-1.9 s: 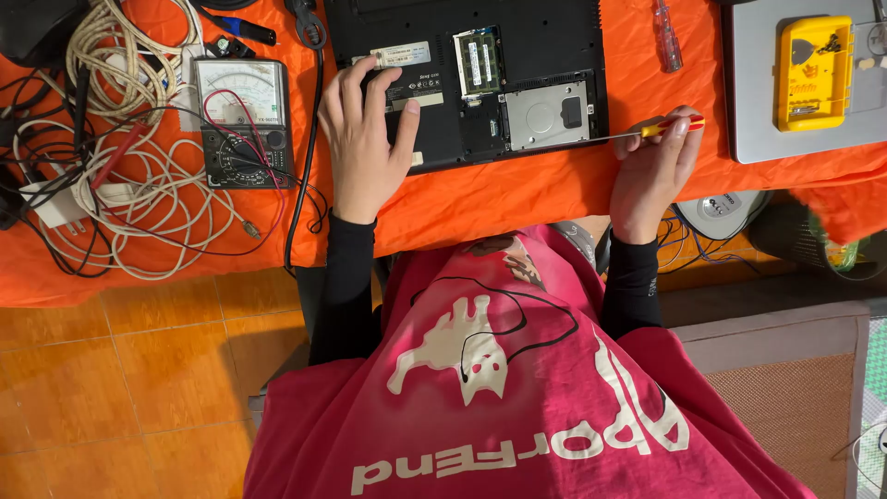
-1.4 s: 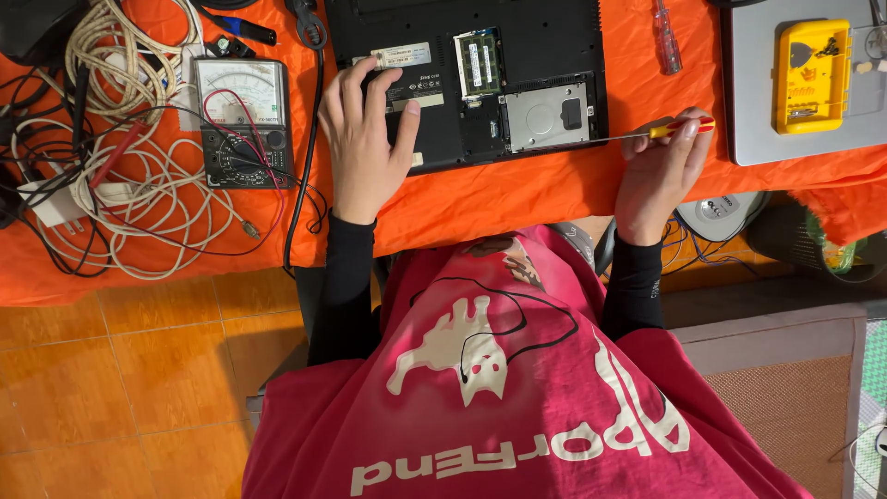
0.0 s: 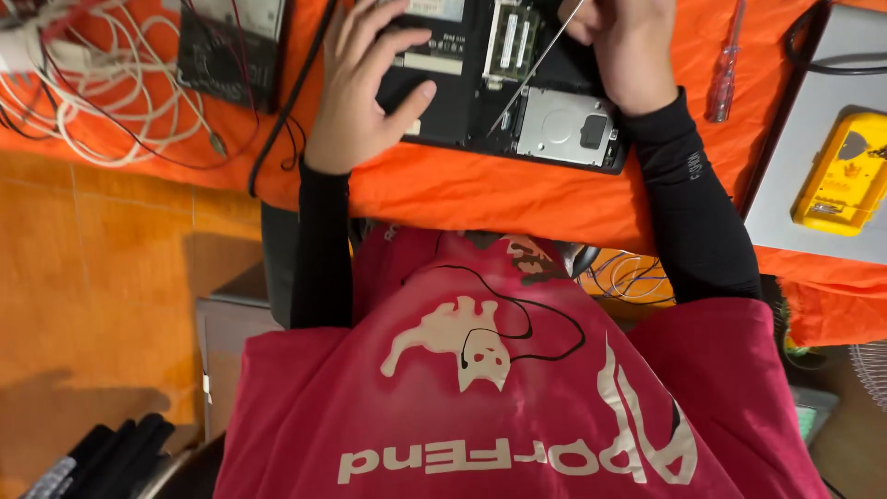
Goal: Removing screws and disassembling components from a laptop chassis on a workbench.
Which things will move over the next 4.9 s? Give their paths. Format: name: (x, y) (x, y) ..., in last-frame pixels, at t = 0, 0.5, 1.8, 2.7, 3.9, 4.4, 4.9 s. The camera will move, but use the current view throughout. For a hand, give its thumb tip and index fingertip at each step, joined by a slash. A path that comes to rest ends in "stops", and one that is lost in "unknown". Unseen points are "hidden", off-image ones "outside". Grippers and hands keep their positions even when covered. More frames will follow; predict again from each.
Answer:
screwdriver with yellow and red handle: (557, 35) (560, 40) (564, 21) (558, 16) stops
right hand: outside/(601, 13) outside/(613, 21) outside outside outside stops

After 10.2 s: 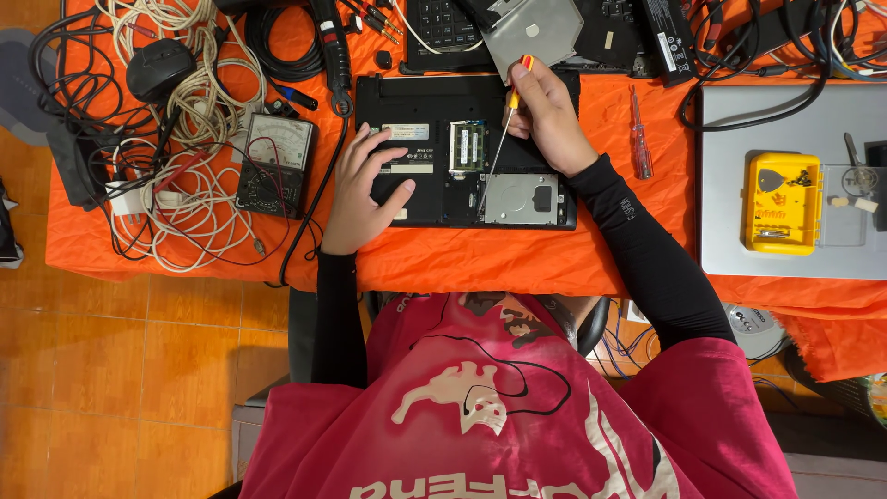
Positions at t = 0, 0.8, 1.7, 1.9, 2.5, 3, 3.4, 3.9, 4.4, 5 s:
screwdriver with yellow and red handle: (506, 129) (507, 128) (523, 134) (531, 130) (539, 127) (538, 124) (540, 123) (543, 121) (540, 123) (560, 136)
right hand: (519, 69)/(513, 90) (523, 68)/(515, 89) (558, 71)/(544, 91) (570, 71)/(555, 88) (583, 68)/(565, 84) (578, 69)/(565, 86) (581, 67)/(566, 84) (585, 64)/(569, 80) (580, 71)/(565, 89) (622, 99)/(601, 100)

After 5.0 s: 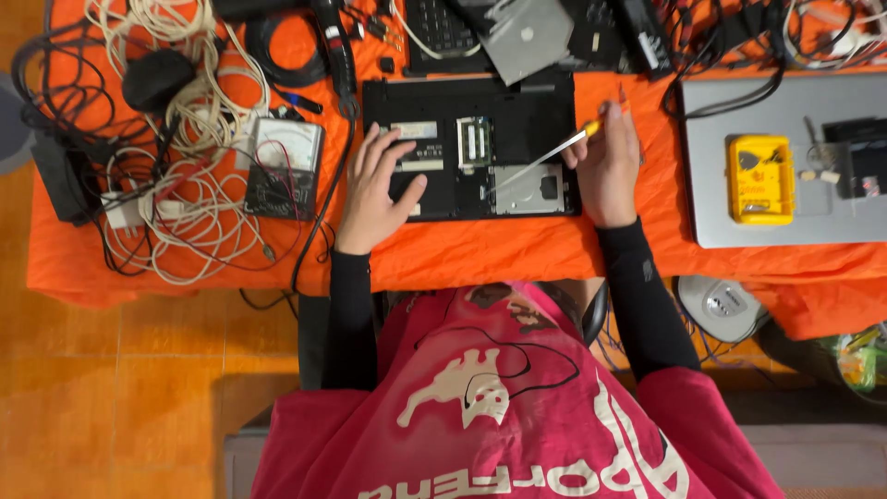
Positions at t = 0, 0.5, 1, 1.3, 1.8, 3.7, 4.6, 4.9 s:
screwdriver with yellow and red handle: (565, 144) (587, 176) (584, 191) (586, 192) (585, 188) (586, 203) stops
right hand: (619, 108)/(600, 111) (648, 160)/(627, 158) (646, 182)/(626, 179) (648, 184)/(627, 179) (646, 181)/(625, 176) (637, 189)/(623, 187) stops

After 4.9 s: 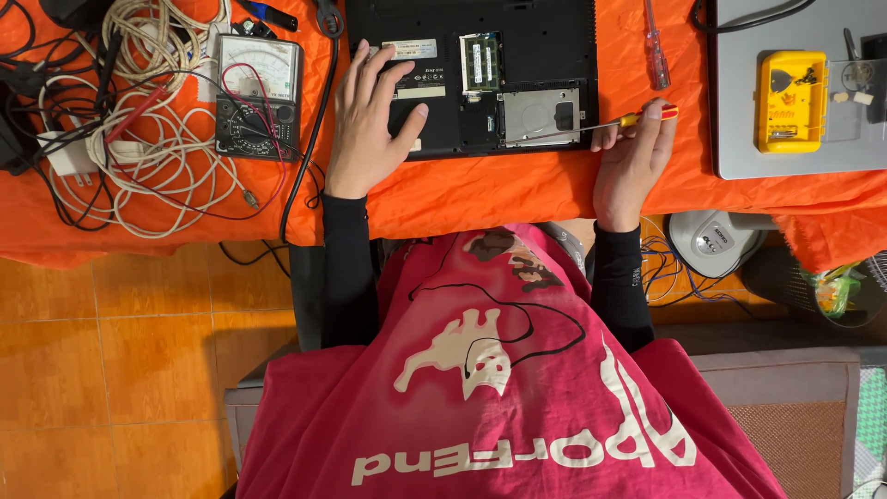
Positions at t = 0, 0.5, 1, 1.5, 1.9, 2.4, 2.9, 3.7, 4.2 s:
screwdriver with yellow and red handle: (600, 126) (601, 126) (605, 130) (599, 153) (569, 198) (549, 216) (549, 220) (551, 215) (553, 205)
right hand: (660, 111)/(643, 111) (659, 112)/(646, 113) (662, 117)/(651, 114) (648, 156)/(647, 149) (576, 230)/(598, 217) (560, 251)/(557, 247) (559, 259)/(556, 252) (557, 260)/(549, 246) (560, 246)/(549, 238)

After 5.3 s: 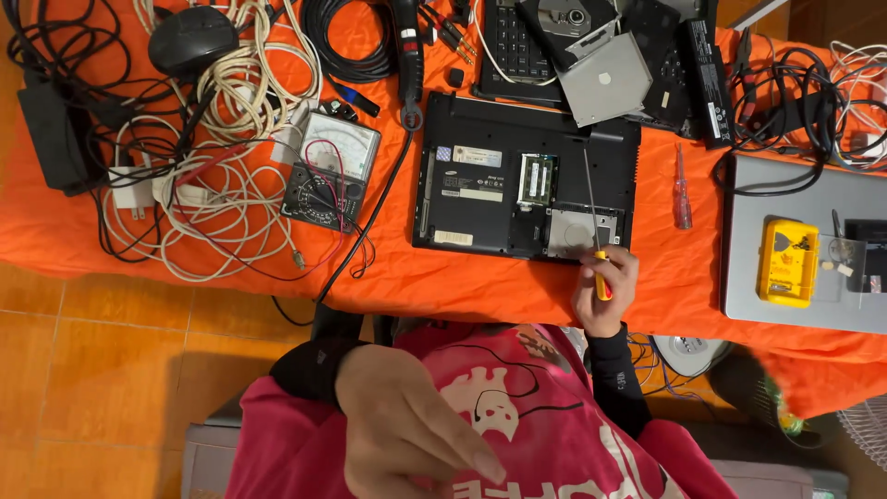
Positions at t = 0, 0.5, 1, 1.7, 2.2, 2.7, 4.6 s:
screwdriver with yellow and red handle: (596, 230) (593, 229) (602, 217) (606, 223) (593, 235) (594, 238) (617, 261)
left hand: (442, 478)/(414, 460) outside/(436, 471) outside outside outside/(402, 498) outside (454, 164)/(453, 130)
right hand: (587, 261)/(594, 261) (583, 261)/(591, 260) (593, 250)/(600, 248) (595, 255)/(605, 251) (586, 269)/(596, 265) (587, 272)/(599, 265) (630, 262)/(628, 252)

